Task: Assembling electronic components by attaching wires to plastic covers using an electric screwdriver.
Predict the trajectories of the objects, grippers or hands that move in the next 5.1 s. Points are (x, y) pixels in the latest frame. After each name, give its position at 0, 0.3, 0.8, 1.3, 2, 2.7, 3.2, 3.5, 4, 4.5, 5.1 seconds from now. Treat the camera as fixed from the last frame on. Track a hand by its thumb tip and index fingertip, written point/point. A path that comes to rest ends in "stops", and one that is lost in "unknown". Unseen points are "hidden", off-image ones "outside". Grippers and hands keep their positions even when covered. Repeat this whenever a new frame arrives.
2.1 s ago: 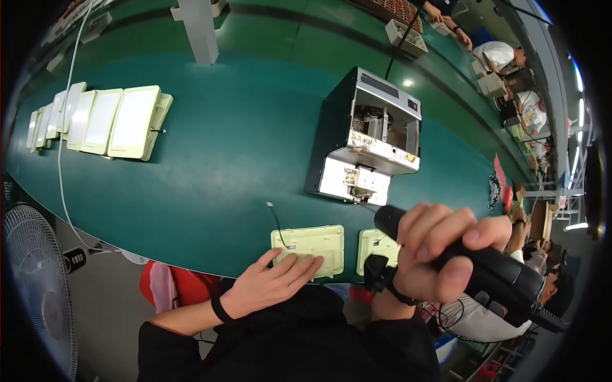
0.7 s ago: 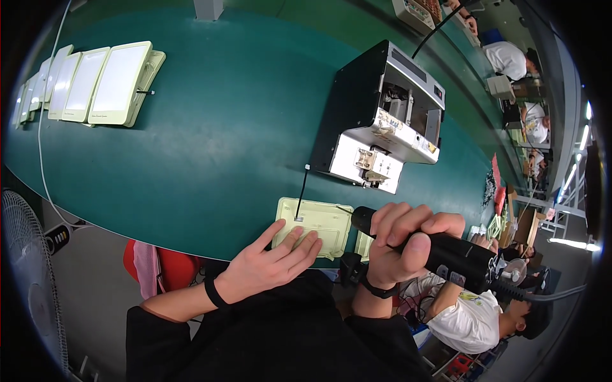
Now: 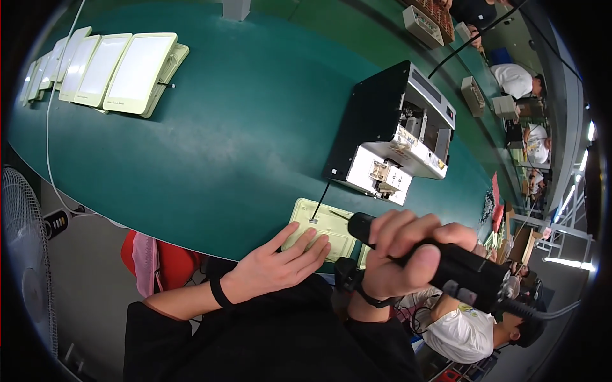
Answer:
black electric screwdriver: (435, 258) (419, 250) (420, 248) (467, 285) (474, 293) (468, 274) (446, 280) (445, 278) (443, 281) (436, 280) (483, 234)
pale green plastic cover with wire: (321, 232) (322, 231) (322, 228) (274, 187) (315, 226) (327, 225) (327, 225) (326, 225) (326, 227) (326, 226) (330, 233)
left hand: (309, 260)/(322, 244) (310, 261)/(322, 245) (303, 261)/(319, 249) (231, 195)/(247, 181) (259, 245)/(270, 214) (300, 261)/(318, 239) unknown
right hand: (442, 257)/(450, 232) (411, 245)/(427, 222) (409, 242)/(423, 224) (493, 290)/(493, 275) (491, 294)/(493, 277) (473, 269)/(478, 246) (442, 275)/(451, 257) (440, 272)/(449, 256) (439, 277)/(446, 262) (433, 279)/(439, 264) (508, 224)/(508, 206)

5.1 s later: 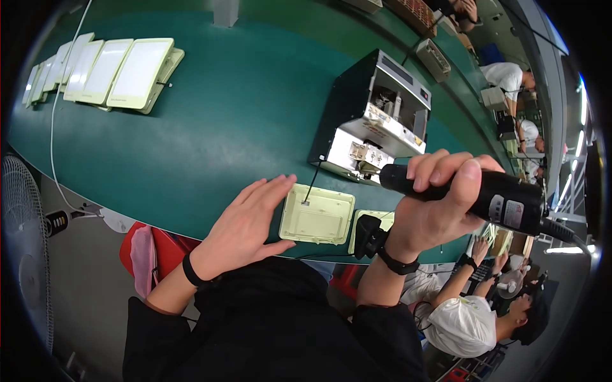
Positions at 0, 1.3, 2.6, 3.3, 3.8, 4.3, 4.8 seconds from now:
black electric screwdriver: (464, 192) (354, 248) (406, 281) (410, 285) (456, 214) (371, 291) (355, 296)
pale green plastic cover with wire: (317, 215) (314, 210) (306, 205) (306, 205) (308, 205) (304, 206) (303, 203)
left hand: (290, 238)/(292, 179) (290, 239)/(297, 190) (275, 234)/(276, 190) (275, 232)/(276, 189) (279, 235)/(276, 189) (279, 238)/(277, 193) (279, 237)/(280, 187)
right hand: (488, 177)/(486, 162) (333, 250)/(359, 225) (394, 288)/(410, 263) (405, 294)/(420, 267) (472, 200)/(475, 181) (349, 311)/(373, 272) (323, 303)/(347, 277)

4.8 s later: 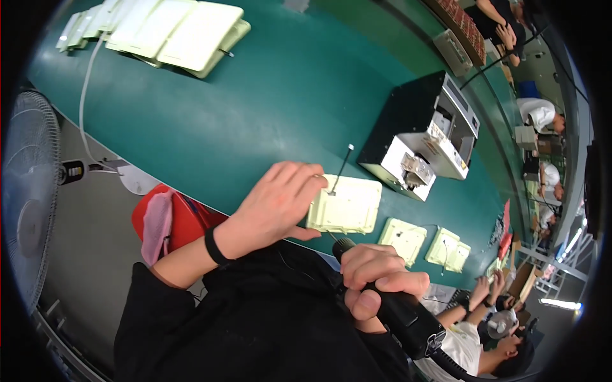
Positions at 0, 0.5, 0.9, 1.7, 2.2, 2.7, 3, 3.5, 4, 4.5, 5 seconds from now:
black electric screwdriver: (392, 301) (430, 330) (449, 341) (512, 259) (469, 259) (452, 248) (457, 243) (481, 251) (439, 235) (458, 249) (470, 261)
pale green plastic cover with wire: (344, 204) (296, 152) (247, 82) stops
pale green plastic cover with wire: (402, 241) (402, 241) (402, 241) (349, 229) (348, 221) (348, 222) (349, 221) (353, 221) (352, 218) (350, 218) (352, 211)
left hand: (312, 232)/(327, 184) (282, 187)/(278, 133) (356, 252)/(388, 223) (329, 253)/(357, 220) (328, 248)/(350, 231) (328, 249)/(347, 231) (332, 246)/(345, 229) (333, 244)/(346, 230) (336, 242)/(347, 230) (334, 241)/(347, 226) (334, 237)/(349, 219)
right hand: (362, 303)/(387, 282) (417, 348)/(433, 320) (437, 364)/(450, 341) (506, 250)/(518, 224) (469, 250)/(480, 232) (443, 230)/(453, 225) (451, 230)/(462, 221) (495, 238)/(499, 224) (427, 216)/(441, 207) (464, 246)/(475, 232) (480, 253)/(486, 240)

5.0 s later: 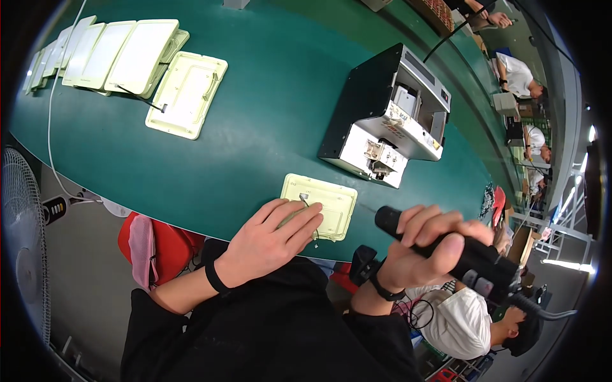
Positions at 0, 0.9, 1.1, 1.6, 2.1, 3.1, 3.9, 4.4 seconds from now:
black electric screwdriver: (451, 252) (433, 261) (476, 267) (469, 257) (425, 262) (386, 277) (413, 299) (405, 285)
left hand: (306, 236)/(317, 216) (300, 232)/(317, 212) (300, 238)/(319, 211) (291, 229)/(300, 167) (296, 236)/(303, 168) (295, 231)/(300, 178) (288, 223)/(293, 173) (287, 223)/(293, 175)
right hand: (461, 243)/(468, 226) (439, 254)/(447, 247) (484, 257)/(489, 246) (493, 232)/(491, 223) (447, 258)/(453, 237) (386, 286)/(406, 254) (414, 315)/(431, 289) (400, 296)/(418, 276)

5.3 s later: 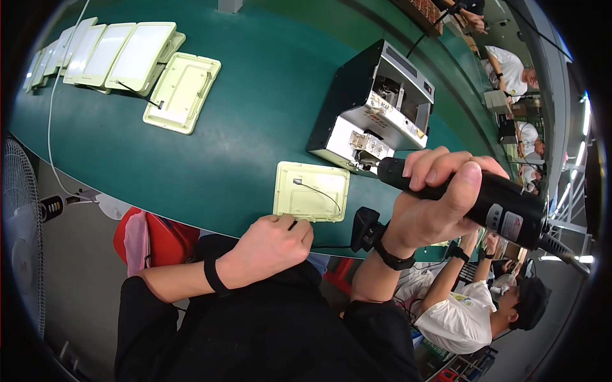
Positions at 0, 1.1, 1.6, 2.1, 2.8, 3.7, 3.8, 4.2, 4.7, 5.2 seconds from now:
black electric screwdriver: (464, 193) (404, 268) (389, 279) (385, 268) (487, 241) (378, 271) (378, 271) (364, 269) (348, 269) (442, 268)
pale green plastic cover with wire: (312, 192) (312, 192) (312, 192) (312, 192) (312, 194) (310, 194) (311, 194) (309, 192) (316, 196) (301, 213)
left hand: (290, 239)/(295, 233) (287, 237)/(285, 238) (309, 227)/(306, 218) (365, 73)/(363, 68) (289, 222)/(299, 170) (289, 224)/(303, 170) (289, 224)/(303, 170) (288, 223)/(302, 170) (284, 221)/(299, 173) (270, 230)/(284, 199)
right hand: (472, 167)/(484, 150) (384, 270)/(405, 249) (349, 265)/(372, 254) (342, 258)/(359, 247) (478, 236)/(484, 210) (359, 285)/(384, 251) (360, 284)/(383, 250) (341, 287)/(367, 250) (301, 254)/(320, 243) (423, 270)/(430, 251)

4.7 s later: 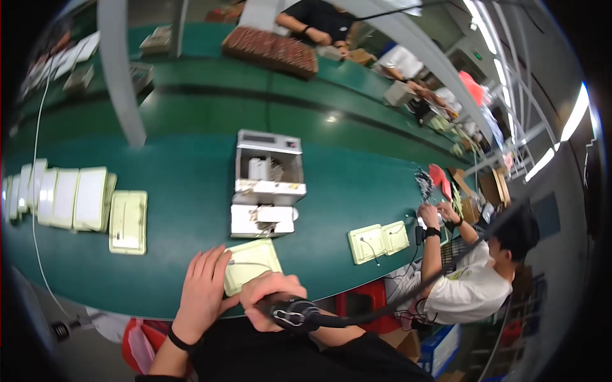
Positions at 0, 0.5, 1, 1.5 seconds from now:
black electric screwdriver: (285, 310) (372, 276) (360, 257) (356, 256)
pale green plastic cover with wire: (252, 266) (245, 283) (139, 224) (125, 216)
left hand: (241, 294)/(232, 254) (232, 304)/(230, 278) (113, 233)/(128, 234) (114, 232)/(99, 216)
right hand: (245, 312)/(250, 299) (348, 286)/(350, 269) (356, 250)/(357, 241) (352, 247)/(352, 238)

